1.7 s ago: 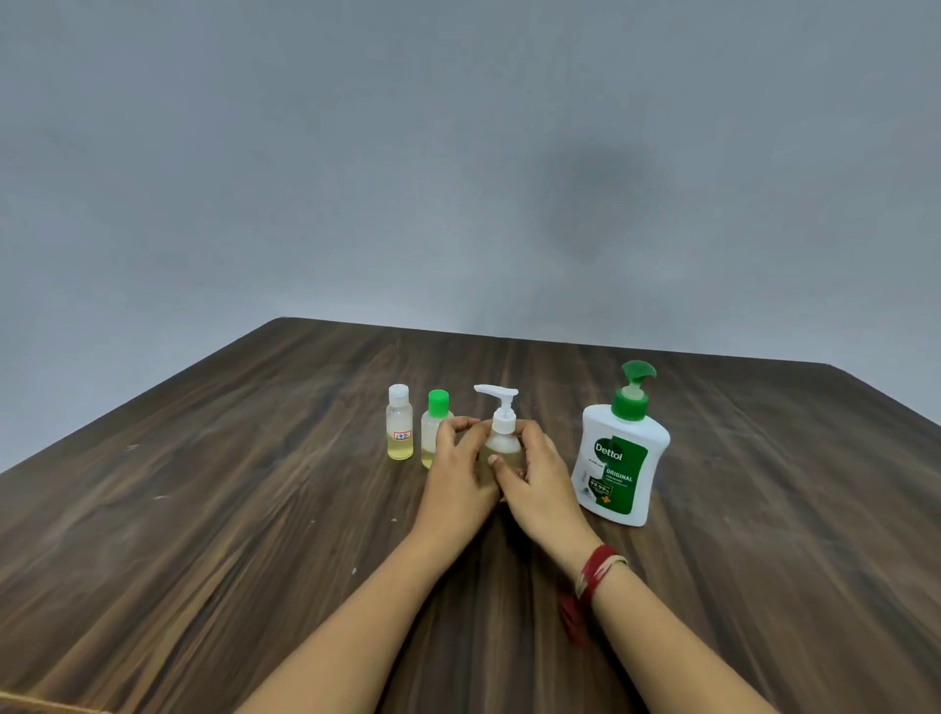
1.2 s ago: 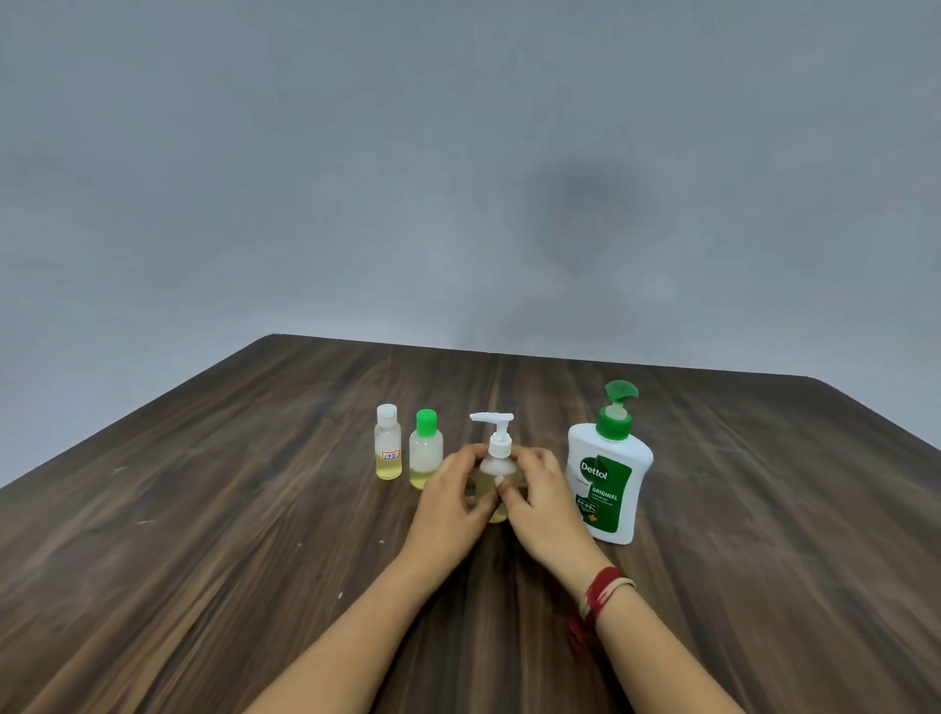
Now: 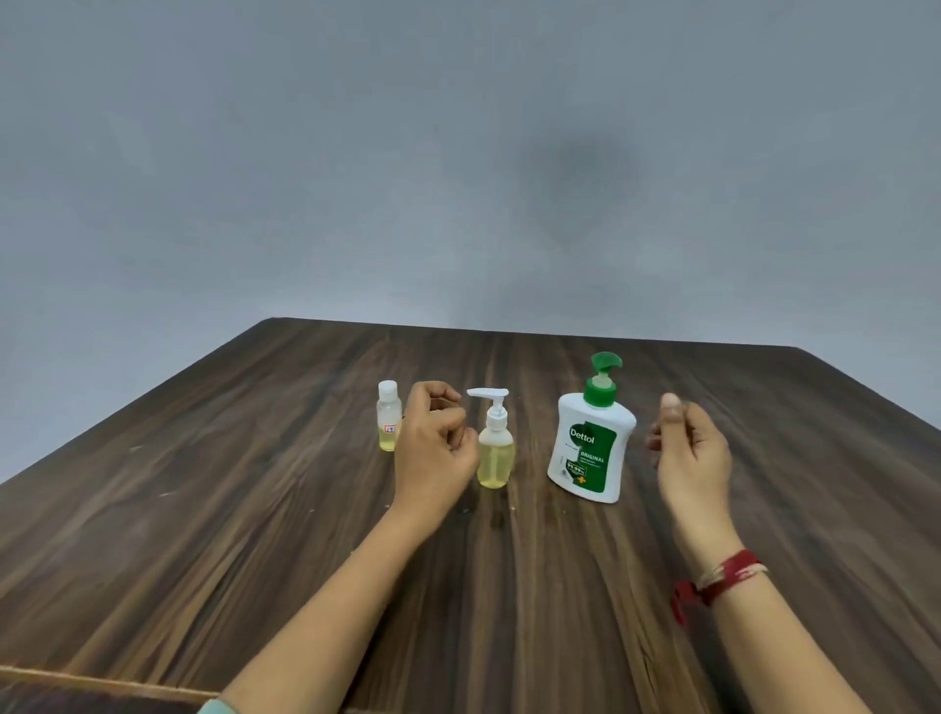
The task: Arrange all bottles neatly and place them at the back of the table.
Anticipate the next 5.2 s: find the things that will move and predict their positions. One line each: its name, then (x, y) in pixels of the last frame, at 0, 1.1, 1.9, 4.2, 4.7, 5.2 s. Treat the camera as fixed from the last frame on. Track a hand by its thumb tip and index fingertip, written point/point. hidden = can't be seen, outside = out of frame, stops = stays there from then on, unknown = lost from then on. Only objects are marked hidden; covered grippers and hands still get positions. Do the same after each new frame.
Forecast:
white and green Dettol pump bottle: (591, 442) (585, 426) (583, 287) (532, 330) (516, 327) (493, 321)
small clear bottle with white pump: (496, 448) (497, 448) (522, 345) (507, 394) stops
left hand: (461, 432)/(458, 447) (530, 413)/(524, 429) (553, 325)/(549, 339) unknown
right hand: (668, 391)/(653, 430) (564, 437)/(585, 398) (567, 307)/(580, 278) (519, 355)/(532, 332) (507, 350)/(516, 331) (490, 339)/(491, 327)

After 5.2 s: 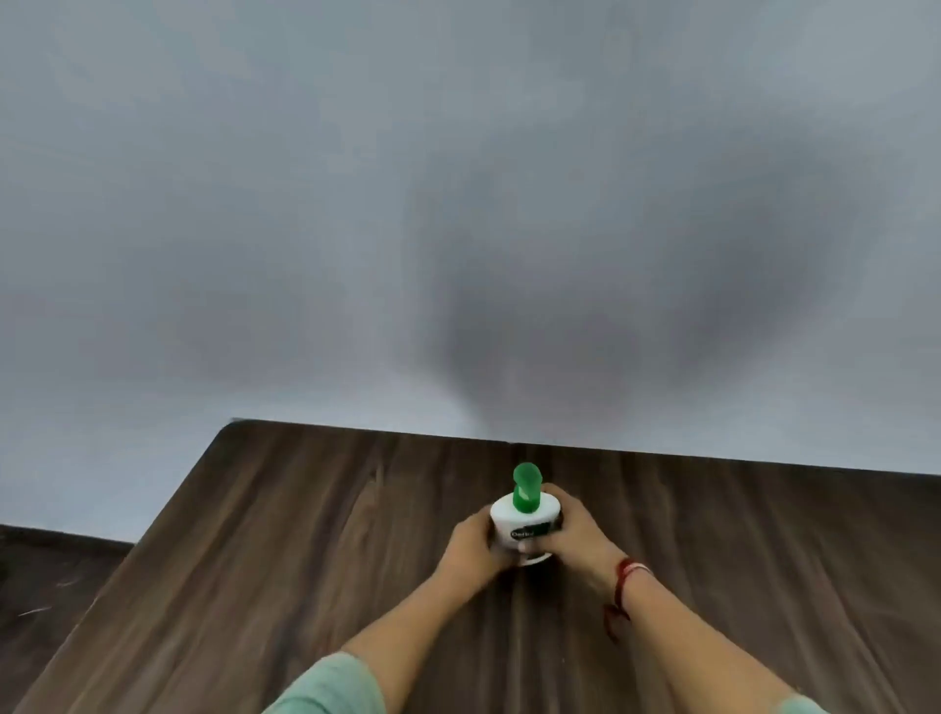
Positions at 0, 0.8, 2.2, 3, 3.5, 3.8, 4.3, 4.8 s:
white and green Dettol pump bottle: (525, 523) (467, 445) (447, 425) stops
small clear bottle with white pump: outside outside outside outside outside outside outside (511, 586)
left hand: (525, 556)/(514, 510) (472, 474)/(459, 451) (426, 499)/(415, 464) (483, 614)/(482, 584) (486, 622)/(487, 597) (494, 631)/(494, 603) (493, 642)/(494, 622) (478, 594)/(489, 572)
right hand: (521, 557)/(522, 509) (503, 511)/(514, 465) (567, 635)/(540, 602) outside outside outside outside (503, 595)/(507, 562)

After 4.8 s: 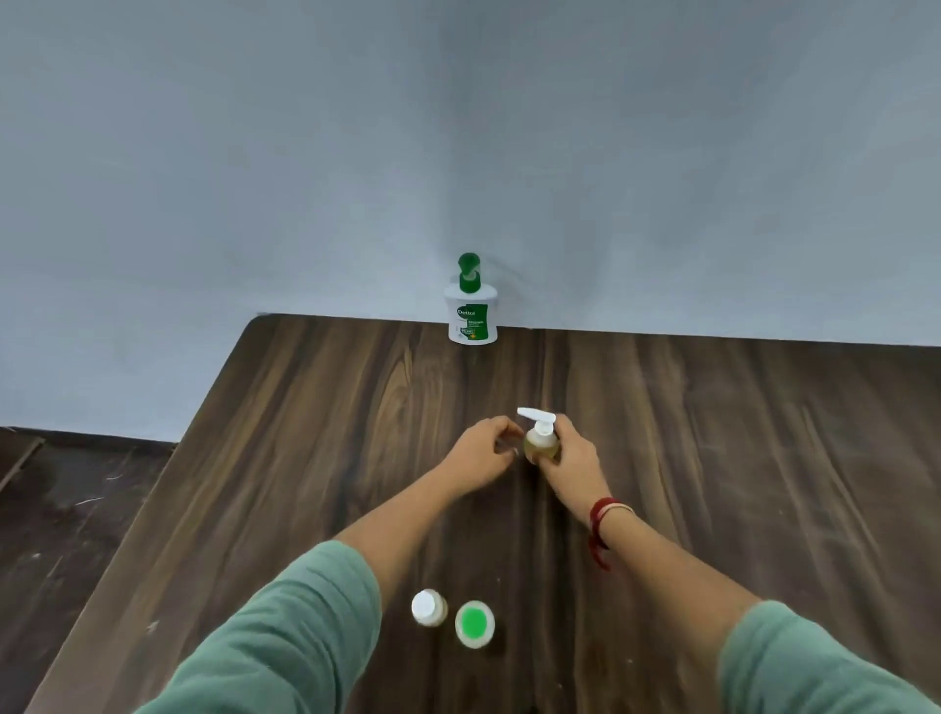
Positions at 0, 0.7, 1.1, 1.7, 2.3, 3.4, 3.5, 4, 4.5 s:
small clear bottle with white pump: (541, 440) (527, 348) (521, 331) (519, 322) stops
small bottle with green cap: (475, 624) (475, 624) (475, 624) (475, 624) (475, 624) (475, 624) (477, 616) (509, 535) (577, 346)
left hand: (510, 449)/(519, 433) (498, 385)/(493, 362) (517, 365)/(506, 329) (519, 366)/(512, 327) (509, 384)/(493, 346) (370, 629)/(417, 563) (382, 650)/(416, 570) (402, 616)/(440, 555) (419, 622)/(461, 569)
right hand: (534, 448)/(536, 423) (524, 359)/(530, 337) (523, 342)/(524, 319) (517, 332)/(525, 315) (528, 346)/(551, 322) (456, 672)/(462, 587) (456, 661)/(459, 586) (487, 556)/(503, 504) (556, 354)/(587, 328)

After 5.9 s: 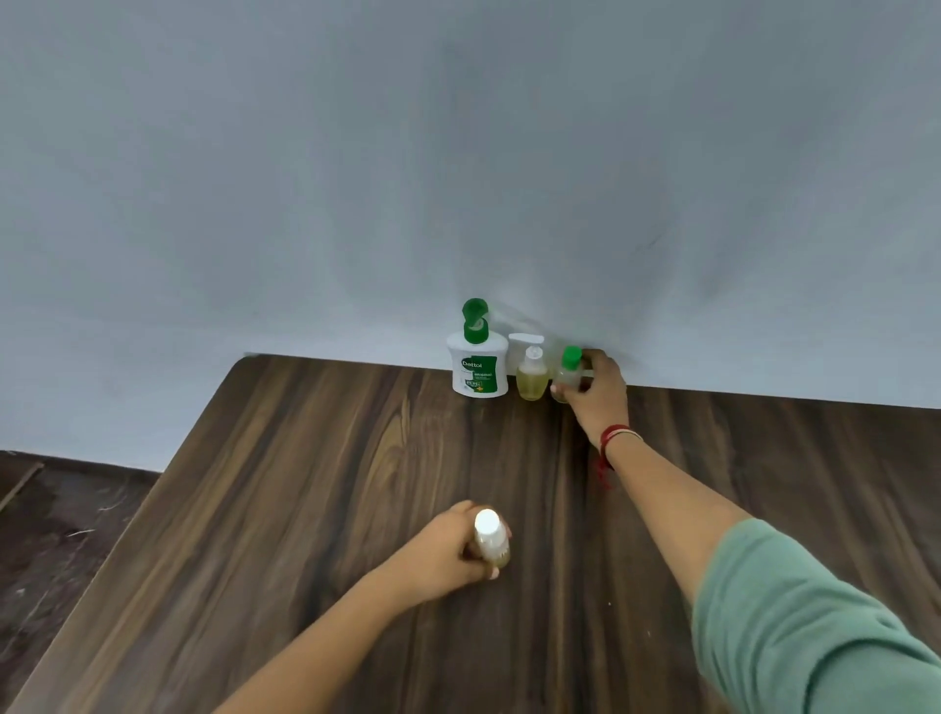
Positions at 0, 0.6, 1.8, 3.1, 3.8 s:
small bottle with white cap: (493, 539) (585, 462) (609, 374) (597, 371) (594, 371)
left hand: (495, 567)/(506, 529) (577, 488)/(581, 480) (489, 408)/(449, 375) (538, 402)/(531, 396) (512, 406)/(492, 396)
right hand: (552, 389)/(576, 357) (576, 504)/(593, 460) (598, 388)/(614, 369) (578, 396)/(586, 387) (585, 388)/(606, 373)

